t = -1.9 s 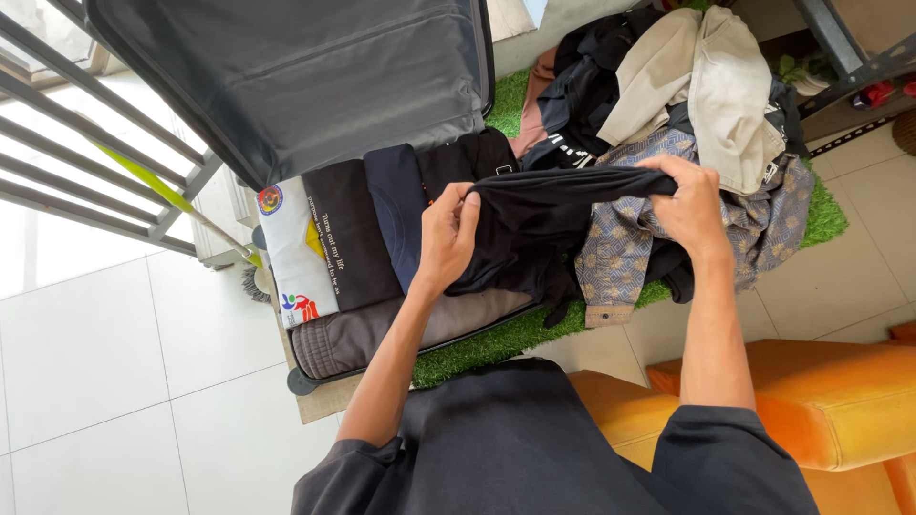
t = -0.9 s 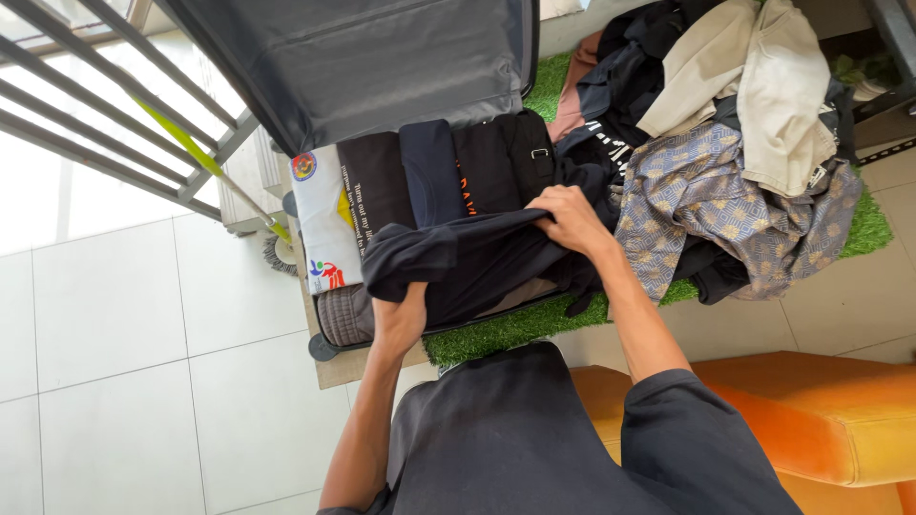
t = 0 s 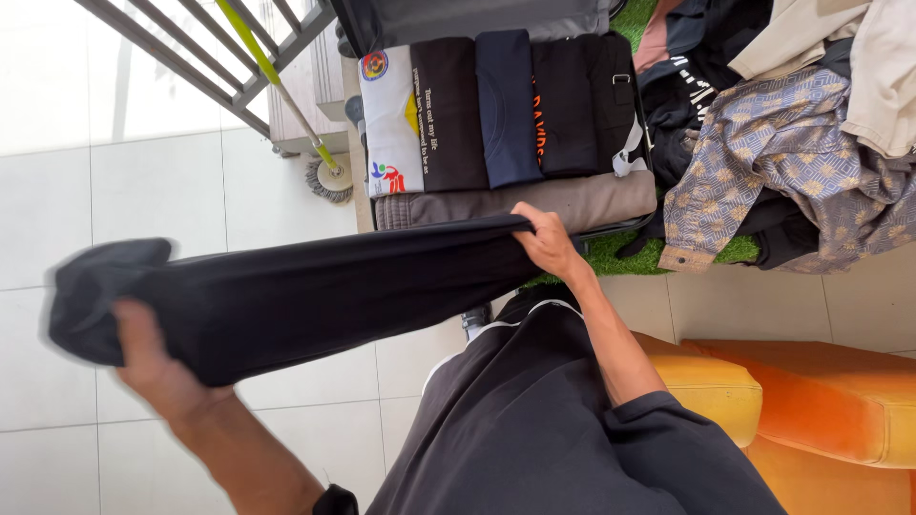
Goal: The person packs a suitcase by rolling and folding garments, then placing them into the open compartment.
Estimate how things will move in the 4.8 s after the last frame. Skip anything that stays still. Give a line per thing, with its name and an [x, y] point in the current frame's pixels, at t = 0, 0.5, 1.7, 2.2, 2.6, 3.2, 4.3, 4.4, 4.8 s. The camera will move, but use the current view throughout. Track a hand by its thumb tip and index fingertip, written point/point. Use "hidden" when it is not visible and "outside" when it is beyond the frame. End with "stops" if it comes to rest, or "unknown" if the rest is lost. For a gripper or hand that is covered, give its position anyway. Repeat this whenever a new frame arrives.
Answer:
black T-shirt: [308, 298] [440, 280] [512, 235] [503, 239] [502, 239] [509, 241] [563, 251] [583, 253] [572, 235]
left hand: [122, 306]/[130, 276] [262, 283]/[265, 272] [389, 231]/[377, 218] [367, 242]/[358, 227] [384, 244]/[359, 233] [383, 259]/[370, 251] [280, 214]/[266, 181] [316, 211]/[305, 180] [335, 222]/[342, 206]
right hand: [509, 224]/[513, 223] [652, 221]/[664, 221] [664, 183]/[669, 185] [668, 218]/[678, 211] [677, 208]/[666, 201] [663, 204]/[655, 203] [840, 177]/[894, 130] [831, 182]/outside [782, 178]/[879, 133]

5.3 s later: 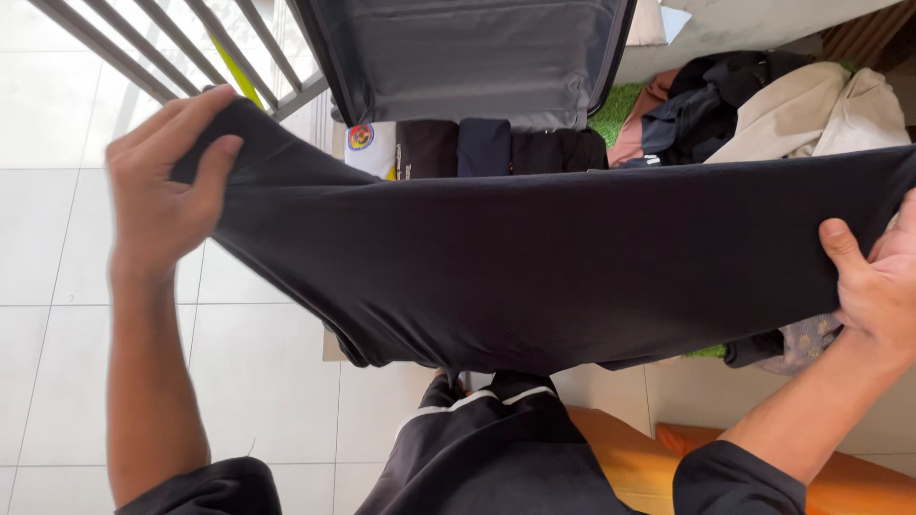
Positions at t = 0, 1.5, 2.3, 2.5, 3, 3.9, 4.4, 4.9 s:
black T-shirt: [522, 265] [504, 219] [479, 229] [477, 241] [477, 245] [481, 236] [470, 245] [465, 238]
left hand: [233, 137]/[232, 96] [382, 67]/[387, 46] [341, 223]/[338, 220] [359, 261]/[358, 263] [341, 265]/[341, 269] [333, 314]/[337, 315] [324, 306]/[327, 303] [343, 312]/[332, 307]
right hand: [812, 221]/[887, 166] [661, 137]/[680, 111] [448, 106]/[438, 100] [367, 141]/[354, 143] [364, 149]/[361, 151] [421, 104]/[417, 90] [383, 213]/[370, 200] [352, 184]/[335, 178]

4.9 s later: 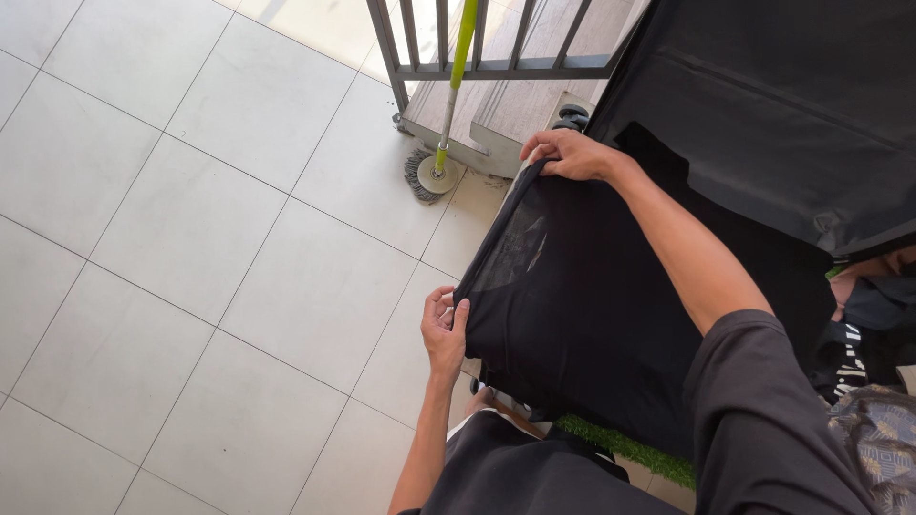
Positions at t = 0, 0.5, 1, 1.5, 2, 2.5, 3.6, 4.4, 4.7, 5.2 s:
black T-shirt: [630, 300] [630, 300] [643, 284] [643, 279] [641, 265] [655, 283] [678, 315] [671, 319] [682, 327] [704, 325]
left hand: [466, 301]/[454, 288] [448, 300]/[446, 293] [453, 311]/[443, 295] [464, 322]/[466, 309] [482, 339]/[479, 323] [491, 367]/[488, 342] [480, 365]/[472, 337] [480, 407]/[482, 380] [486, 407]/[485, 369] [491, 355]/[490, 331]
right hand: [537, 175]/[522, 159] [545, 180]/[542, 149] [733, 304]/[735, 289] [761, 450]/[752, 442] [727, 447]/[688, 428] [724, 432]/[702, 405] [810, 501]/[787, 465] [804, 512]/[783, 495] outside/[817, 510] [899, 499]/[875, 491]

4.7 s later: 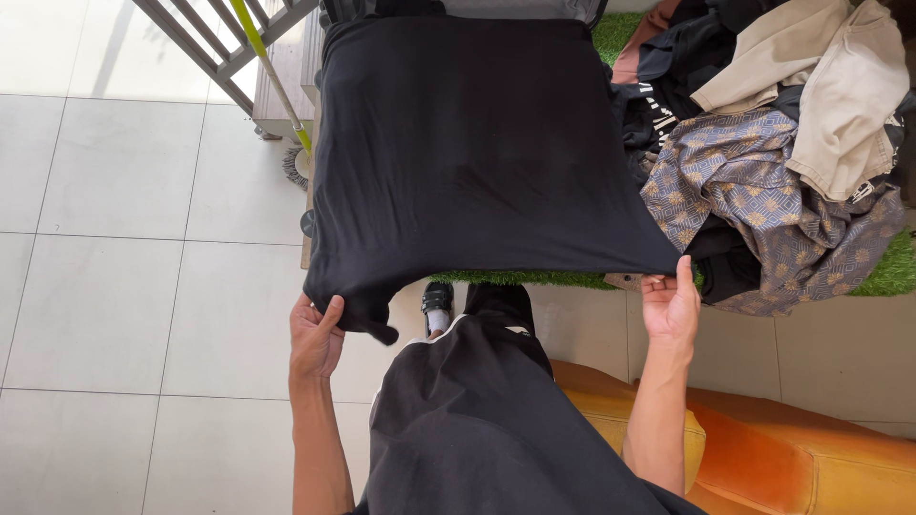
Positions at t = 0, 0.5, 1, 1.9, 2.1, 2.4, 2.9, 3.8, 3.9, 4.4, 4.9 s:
black T-shirt: [472, 160] [468, 142] [470, 116] [476, 115] [472, 114] [467, 109] [461, 116] [462, 119] [457, 116] stops
left hand: [340, 295]/[335, 271] [300, 239]/[300, 226] [295, 151]/[298, 144] [328, 97]/[333, 98] [343, 104]/[347, 103] [353, 110]/[357, 110] [347, 100]/[351, 104] [368, 129]/[351, 112] [367, 130]/[358, 115] [348, 139]/[329, 100] [344, 157]/[330, 113]
right hand: [689, 257]/[674, 261] [705, 210]/[693, 216] [701, 157]/[690, 168] [663, 133]/[654, 143] [646, 135]/[637, 139] [629, 131]/[627, 130] [533, 132]/[539, 120] [446, 146]/[441, 155] [430, 145]/[418, 158] [419, 140]/[423, 137] [415, 163]/[432, 139]

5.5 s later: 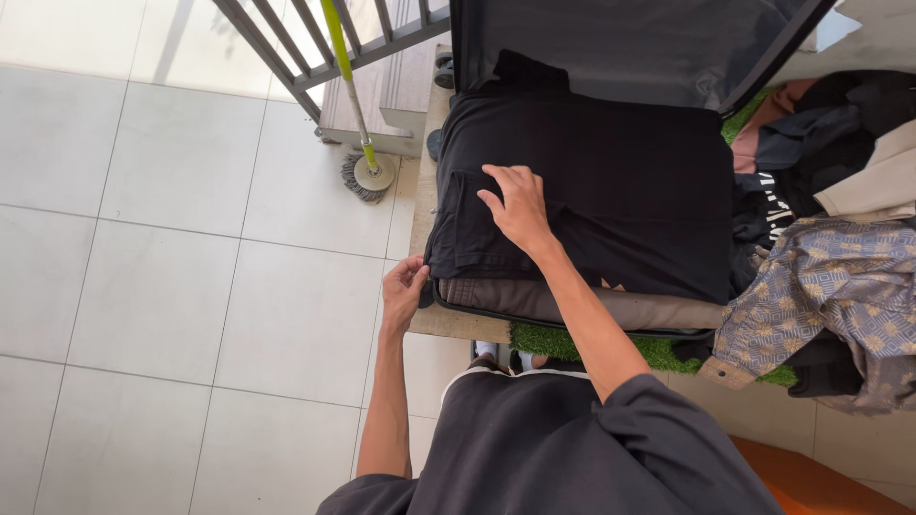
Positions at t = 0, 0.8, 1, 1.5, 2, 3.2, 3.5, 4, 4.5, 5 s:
black T-shirt: [584, 193] [589, 184] [593, 180] [599, 176] [588, 173] [573, 213] [576, 213] [584, 202] [609, 183] [621, 185]
left hand: [426, 268]/[426, 259] [492, 212]/[492, 187] [526, 208]/[521, 170] [542, 195]/[538, 171] [571, 187]/[570, 172] [507, 87]/[483, 71] [502, 95]/[482, 80] [501, 62]/[496, 55] [513, 35]/[504, 28] [515, 61]/[511, 60]
right hand: [482, 193]/[486, 170] [538, 198]/[549, 184] [544, 188]/[550, 184] [605, 200]/[614, 190] [656, 204]/[668, 199] [718, 143]/[716, 130] [700, 144]/[692, 132] [733, 129]/[730, 129] [773, 126]/[779, 117] [793, 154]/[799, 154]

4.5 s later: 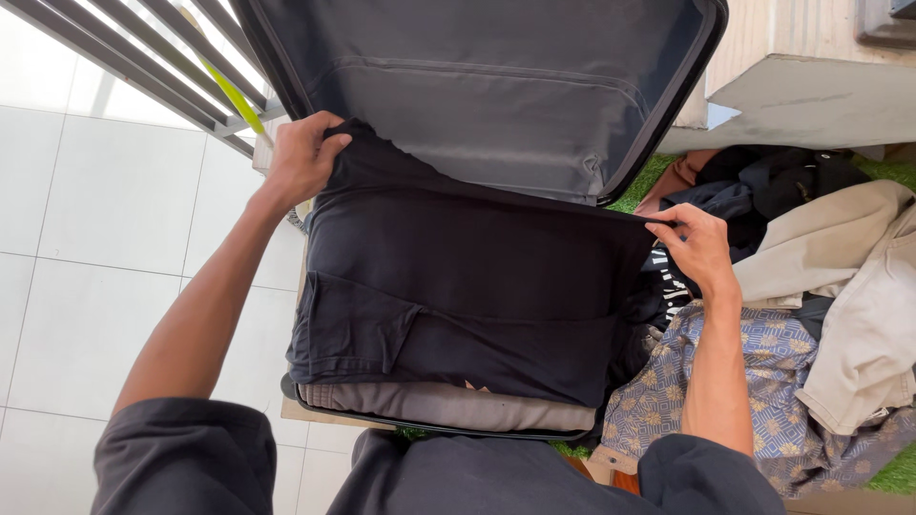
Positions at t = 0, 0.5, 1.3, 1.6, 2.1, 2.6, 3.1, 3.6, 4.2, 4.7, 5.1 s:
black T-shirt: [465, 289] [461, 304] [456, 321] [455, 325] [445, 329] [435, 330] [432, 331] [431, 332] stops
left hand: [347, 136]/[340, 127] [317, 187]/[317, 183] [297, 318]/[300, 308] [304, 323]/[304, 314] [310, 350]/[308, 332] [322, 356]/[313, 339] [309, 349]/[312, 337] [328, 351]/[310, 334] [326, 376]/[312, 349] [327, 363]/[324, 336] [317, 335]/[314, 301]
right hand: [650, 225]/[657, 215] [664, 261]/[672, 260] [624, 343]/[643, 340] [615, 352]/[630, 351] [607, 375]/[613, 365] [526, 337]/[532, 326] [350, 318]/[349, 300] [362, 309]/[375, 292] [369, 311]/[378, 311] [409, 297]/[405, 307] [380, 325]/[377, 303]

